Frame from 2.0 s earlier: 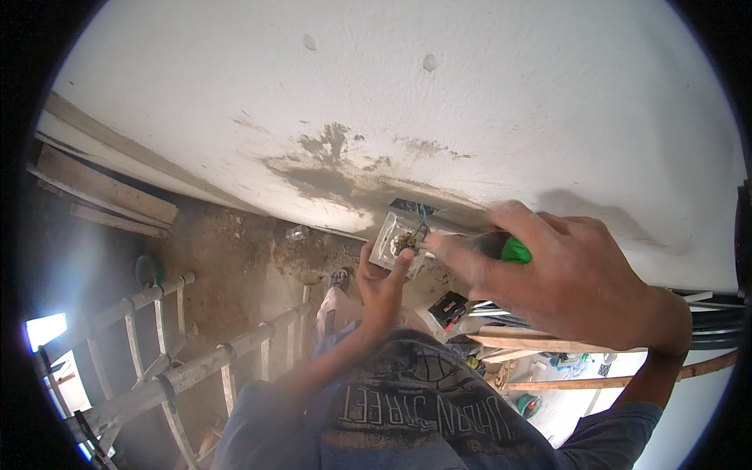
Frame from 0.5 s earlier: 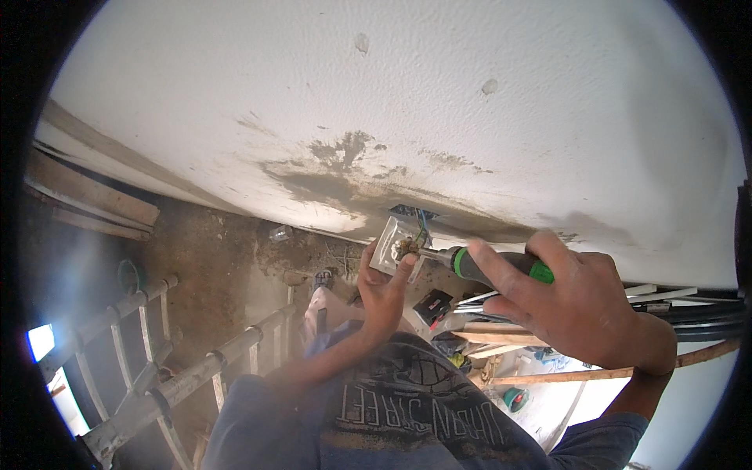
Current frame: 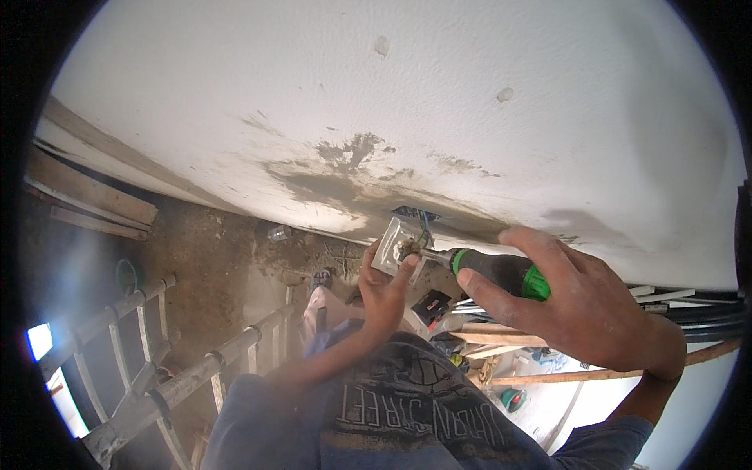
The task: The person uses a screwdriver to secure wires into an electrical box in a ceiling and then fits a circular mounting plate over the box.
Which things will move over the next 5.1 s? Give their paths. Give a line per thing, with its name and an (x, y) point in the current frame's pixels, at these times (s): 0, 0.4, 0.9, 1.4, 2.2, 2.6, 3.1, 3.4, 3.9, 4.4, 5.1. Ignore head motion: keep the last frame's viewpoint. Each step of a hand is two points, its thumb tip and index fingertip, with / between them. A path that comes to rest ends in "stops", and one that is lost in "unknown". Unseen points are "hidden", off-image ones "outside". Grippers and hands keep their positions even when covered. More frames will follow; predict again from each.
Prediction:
green and black screwdriver: (484, 268) (486, 268) (485, 273) (518, 329) (435, 245) (434, 244) (435, 241) (432, 239) (432, 239) (429, 240) (424, 239)
right hand: (515, 300)/(475, 275) (523, 302)/(500, 257) (511, 318)/(507, 272) (525, 293)/(531, 281) (417, 244)/(414, 229) (418, 239)/(412, 223) (416, 236)/(414, 216) (413, 234)/(412, 217) (413, 236)/(412, 219) (414, 239)/(409, 223) (408, 236)/(406, 220)

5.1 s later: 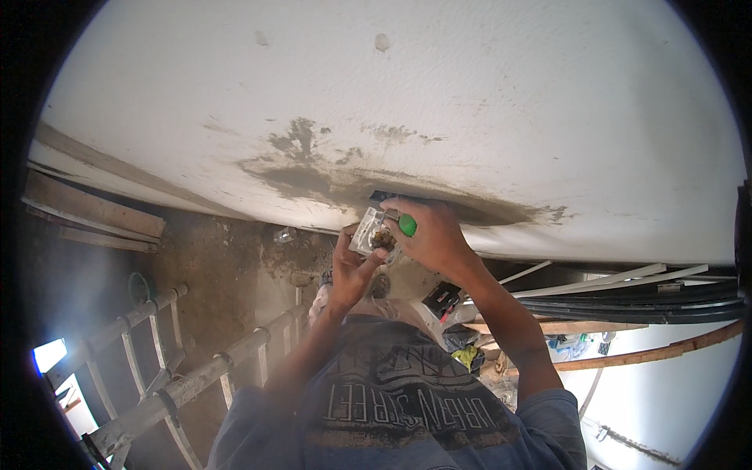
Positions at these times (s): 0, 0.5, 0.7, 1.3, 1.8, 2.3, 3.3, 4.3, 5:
green and black screwdriver: (407, 226) (406, 230) (417, 239) (477, 242) (473, 231) (476, 252) (462, 240) (450, 220) (430, 224)
left hand: (385, 249)/(370, 226) (386, 248)/(370, 228) (386, 244)/(370, 227) (382, 237)/(365, 222) (379, 235)/(361, 219) (381, 235)/(365, 224) (383, 240)/(368, 224) stops
right hand: (390, 224)/(387, 208) (392, 230)/(385, 208) (406, 242)/(385, 203) (417, 244)/(389, 200) (411, 241)/(382, 198) (415, 256)/(383, 207) (473, 221)/(502, 222) (465, 260)/(455, 206) (454, 269)/(413, 207)

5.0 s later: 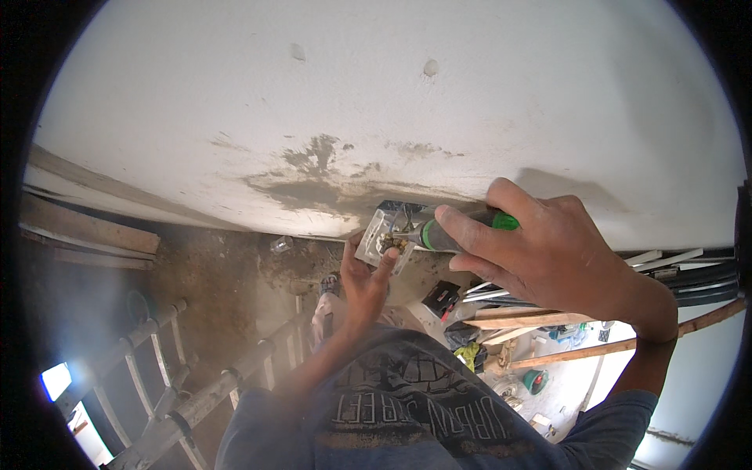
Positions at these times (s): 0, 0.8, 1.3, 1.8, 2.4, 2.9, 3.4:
right hand: (472, 273)/(433, 218) (484, 280)/(434, 226) (483, 278)/(444, 213) (494, 280)/(456, 222) (488, 256)/(458, 227) (489, 249)/(468, 228) (489, 252)/(460, 231)

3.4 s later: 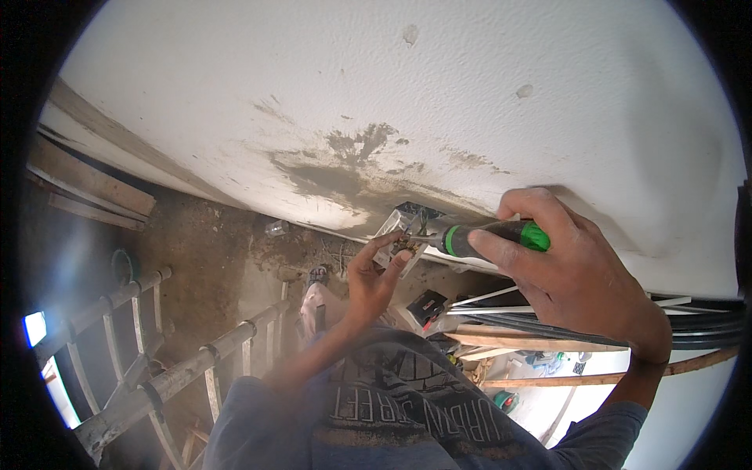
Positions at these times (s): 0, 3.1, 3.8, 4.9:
green and black screwdriver: (476, 239) (492, 396) (344, 341) hidden
right hand: (508, 268)/(487, 244) (487, 402)/(502, 387) (416, 351)/(412, 344) (378, 385)/(378, 386)

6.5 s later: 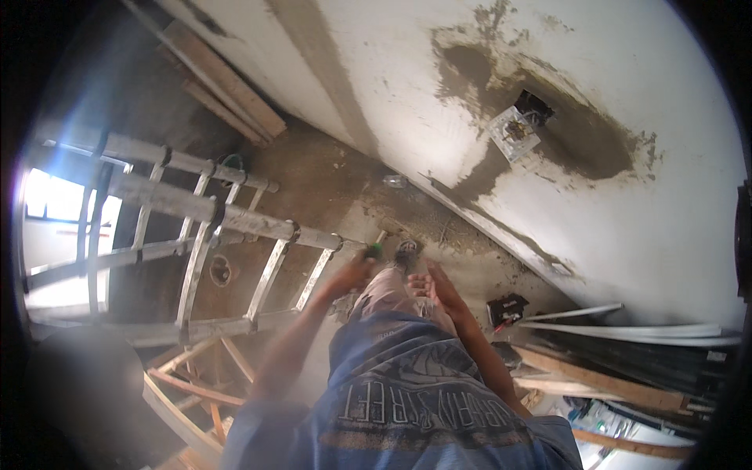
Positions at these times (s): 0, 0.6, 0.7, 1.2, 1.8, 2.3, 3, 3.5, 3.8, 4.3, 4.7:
white square electrical socket: (513, 133) (513, 133) (513, 133) (517, 137) (541, 145) (541, 151) (543, 151) (545, 156) (542, 149) (539, 148) (529, 139)
green and black screwdriver: (369, 253) (500, 308) (499, 293) (548, 171) (556, 207) (549, 211) (547, 209) (553, 216) (553, 210) (549, 210) (536, 202)
left hand: (374, 261)/(374, 257) (477, 178)/(491, 190) (491, 155)/(507, 168) (520, 139)/(541, 140) (557, 149)/(552, 158) (527, 132)/(547, 146) (533, 149)/(546, 150) (535, 150)/(548, 152) (532, 144)/(547, 149) (534, 141)/(550, 155) (528, 138)/(543, 151)
right hand: (432, 263)/(421, 264) (516, 286)/(513, 285) (516, 274)/(512, 272) (537, 152)/(546, 149) (546, 168)/(554, 169) (554, 174)/(558, 170) (555, 172)/(558, 167) (561, 178)/(565, 175) (558, 172)/(562, 170) (552, 168)/(557, 169) (563, 160)/(550, 163)

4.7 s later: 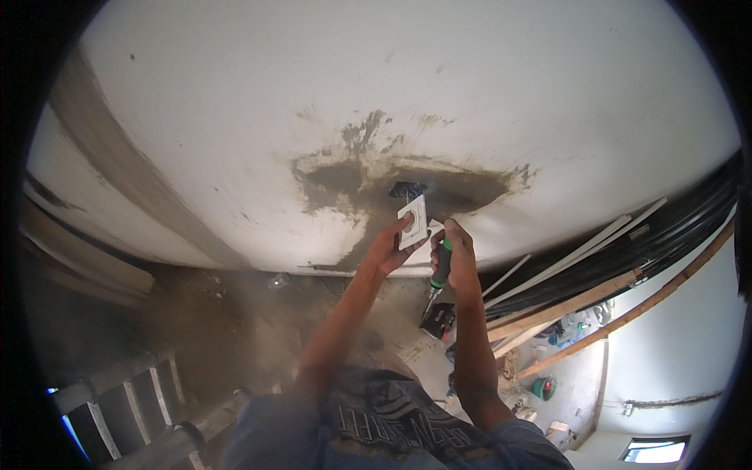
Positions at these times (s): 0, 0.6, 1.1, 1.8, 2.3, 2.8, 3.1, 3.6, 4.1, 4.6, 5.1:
white square electrical socket: (412, 222) (388, 229) (386, 226) (385, 231) (389, 213) (394, 208) (385, 210) (383, 213) (392, 209) (394, 207) (399, 218)
green and black screwdriver: (442, 267) (442, 247) (437, 247) (453, 251) (472, 282) (433, 229) (423, 227) (417, 226) (421, 217) (438, 234) (425, 218)
left hand: (403, 211)/(419, 213) (398, 219)/(398, 218) (399, 228)/(390, 213) (396, 233)/(388, 223) (395, 207)/(390, 206) (400, 209)/(394, 204) (388, 210)/(385, 202) (386, 210)/(383, 203) (394, 210)/(390, 201) (404, 210)/(400, 204) (417, 222)/(411, 207)
right hand: (447, 222)/(434, 224) (433, 195)/(424, 222) (445, 206)/(421, 212) (452, 210)/(413, 212) (481, 244)/(440, 240) (417, 223)/(419, 217) (409, 224)/(412, 203) (408, 232)/(408, 190) (406, 227)/(405, 189) (431, 241)/(425, 204) (427, 228)/(407, 187)

